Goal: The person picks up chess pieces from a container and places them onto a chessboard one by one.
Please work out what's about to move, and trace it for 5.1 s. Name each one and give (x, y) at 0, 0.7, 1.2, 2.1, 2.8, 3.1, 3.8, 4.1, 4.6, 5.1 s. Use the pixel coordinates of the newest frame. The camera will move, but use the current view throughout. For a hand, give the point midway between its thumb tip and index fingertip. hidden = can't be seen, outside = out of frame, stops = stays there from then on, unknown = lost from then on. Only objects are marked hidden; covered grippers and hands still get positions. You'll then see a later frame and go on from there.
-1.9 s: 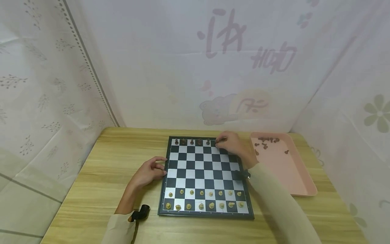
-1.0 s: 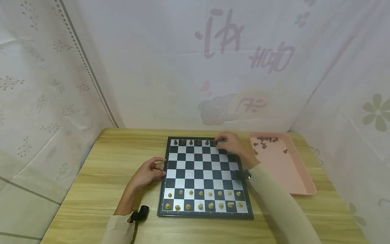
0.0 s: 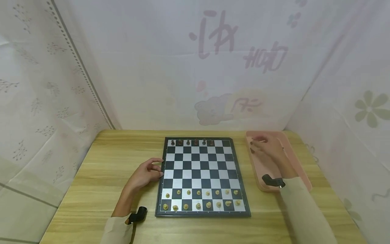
dark chess knight: (252, 151) (252, 149) (253, 149) (253, 148) (254, 148) (254, 146) (251, 142) (246, 140) (232, 138) (223, 141)
right hand: (259, 140) (260, 149) (259, 150) (261, 148) (261, 150) (262, 148) (260, 142) (253, 140) (240, 139) (230, 141)

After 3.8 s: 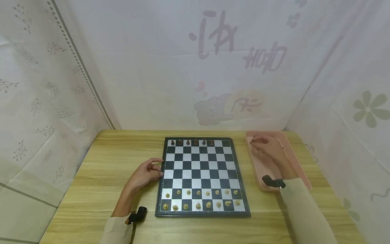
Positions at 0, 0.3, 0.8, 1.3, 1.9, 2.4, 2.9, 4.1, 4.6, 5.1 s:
dark chess knight: (251, 142) (246, 140) (232, 138) (223, 141) (220, 143) stops
right hand: (259, 142) (253, 140) (240, 139) (230, 141) (226, 143) (231, 141) (254, 136) (281, 139) (276, 142) (275, 144)

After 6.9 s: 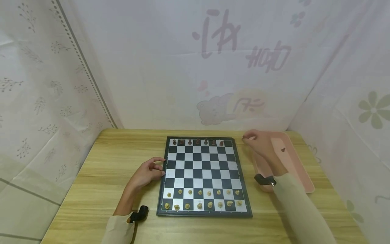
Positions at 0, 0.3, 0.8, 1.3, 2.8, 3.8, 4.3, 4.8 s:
dark chess rook: (244, 138) (238, 137) (229, 141) stops
pink plastic tray: (280, 162) (280, 162) (280, 162) (280, 162) (280, 167) (279, 170) stops
right hand: (251, 138) (245, 138) (236, 142) (236, 143) (266, 166) (268, 149) (264, 149) (265, 152)

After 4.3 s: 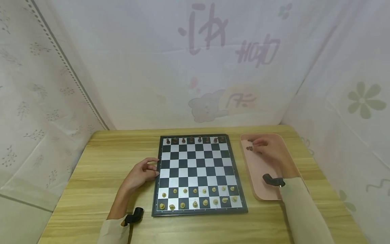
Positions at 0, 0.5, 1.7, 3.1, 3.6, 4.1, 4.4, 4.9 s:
dark chess pawn: (248, 148) (248, 148) (251, 146) (232, 137) (225, 139) (220, 141) (218, 141) (209, 139)
right hand: (259, 145) (260, 147) (259, 146) (239, 138) (233, 140) (228, 141) (226, 143) (215, 140)

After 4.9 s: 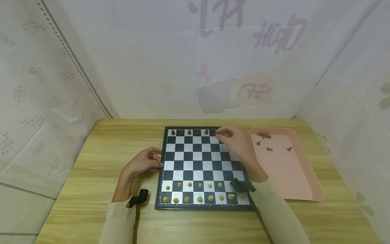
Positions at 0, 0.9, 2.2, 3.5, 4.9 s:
dark chess pawn: (217, 133) (176, 137) (172, 140) stops
right hand: (223, 134) (183, 138) (185, 139) (267, 138) (267, 143)

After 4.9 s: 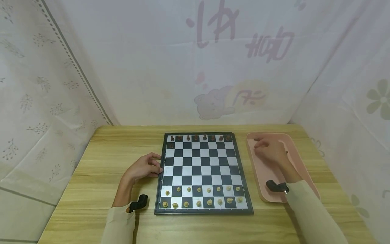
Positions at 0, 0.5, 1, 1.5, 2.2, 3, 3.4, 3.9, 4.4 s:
dark chess pawn: (255, 146) (254, 140) (244, 135) (231, 134) (209, 136) (184, 143) (180, 145) stops
right hand: (263, 148) (260, 138) (252, 136) (238, 134) (216, 137) (189, 145) (186, 147) (187, 147) (203, 141)

